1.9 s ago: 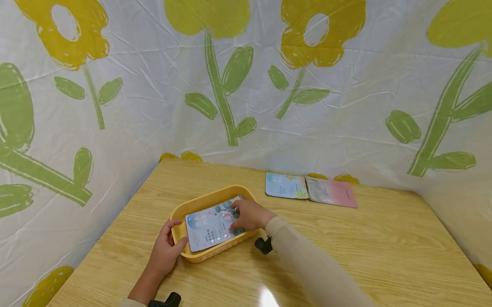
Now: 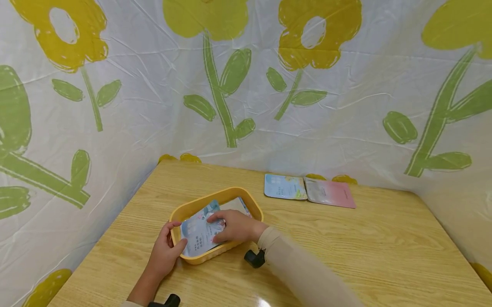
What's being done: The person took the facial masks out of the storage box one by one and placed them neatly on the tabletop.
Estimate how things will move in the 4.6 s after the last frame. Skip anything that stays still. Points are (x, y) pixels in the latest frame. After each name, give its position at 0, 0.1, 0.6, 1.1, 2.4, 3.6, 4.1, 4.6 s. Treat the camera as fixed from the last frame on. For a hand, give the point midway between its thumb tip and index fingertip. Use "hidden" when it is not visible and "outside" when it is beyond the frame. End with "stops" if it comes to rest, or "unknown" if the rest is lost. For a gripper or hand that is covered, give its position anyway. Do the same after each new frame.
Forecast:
blue floral facial mask packet: (204, 228) (204, 228) (217, 217) (247, 196) (288, 202) (285, 211) stops
right hand: (218, 231) (218, 231) (235, 220) (267, 202) (307, 205) (304, 215) (309, 215) (314, 215)

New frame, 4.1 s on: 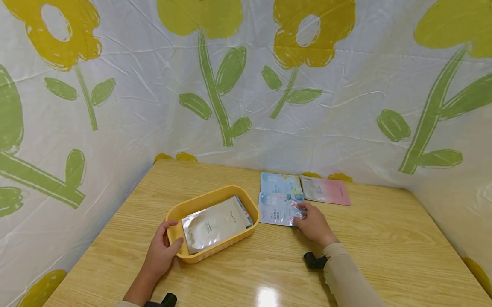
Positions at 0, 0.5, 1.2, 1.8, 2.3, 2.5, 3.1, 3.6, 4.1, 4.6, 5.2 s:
silver-green facial mask packet: (215, 225) (215, 225) (215, 225) (215, 225) (215, 225) (215, 225) (211, 226) (207, 228) (203, 230) (200, 230) (201, 223)
right hand: (305, 213) (309, 213) (306, 205) (271, 203) (244, 213) (242, 214) (245, 218) (241, 217) (232, 223) (226, 225) (229, 219)

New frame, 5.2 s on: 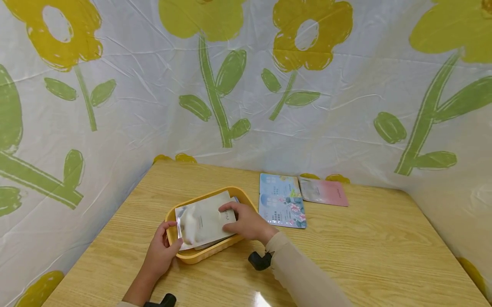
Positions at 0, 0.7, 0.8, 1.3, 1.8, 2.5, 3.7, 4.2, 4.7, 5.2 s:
silver-green facial mask packet: (206, 220) (226, 213) (230, 211) (244, 209) (277, 208) (315, 210) (336, 218) stops
right hand: (229, 220) (250, 215) (253, 214) (270, 213) (302, 213) (342, 214) (362, 221) stops

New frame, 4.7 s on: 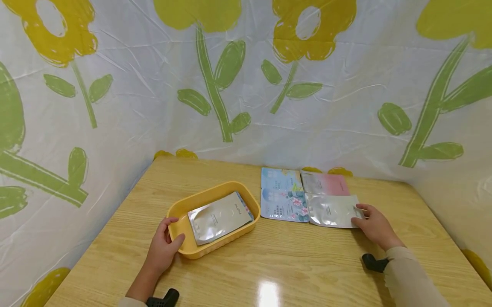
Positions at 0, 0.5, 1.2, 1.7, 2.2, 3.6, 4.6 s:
right hand: (362, 212) (362, 214) (361, 209) (338, 202) (290, 204) (241, 211) (242, 221)

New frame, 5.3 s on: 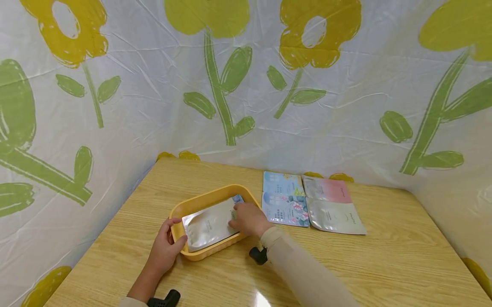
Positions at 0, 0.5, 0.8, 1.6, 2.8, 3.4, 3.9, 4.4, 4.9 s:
silver-green facial mask packet: (213, 224) (210, 225) (208, 224) (210, 222) (273, 205) (301, 215) (294, 231) (290, 238) (290, 241)
right hand: (239, 218) (235, 214) (232, 213) (224, 223) (292, 211) (321, 220) (314, 236) (310, 241) (309, 247)

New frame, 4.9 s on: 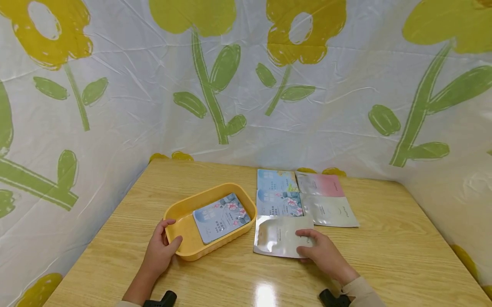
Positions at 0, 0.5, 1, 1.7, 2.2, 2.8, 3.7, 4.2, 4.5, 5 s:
silver-green facial mask packet: (284, 237) (285, 237) (284, 241) (283, 241) (283, 241) (283, 241) (276, 243) stops
right hand: (304, 242) (305, 243) (305, 246) (305, 245) (306, 244) (315, 240) (290, 223) (271, 211) (250, 206) (239, 207)

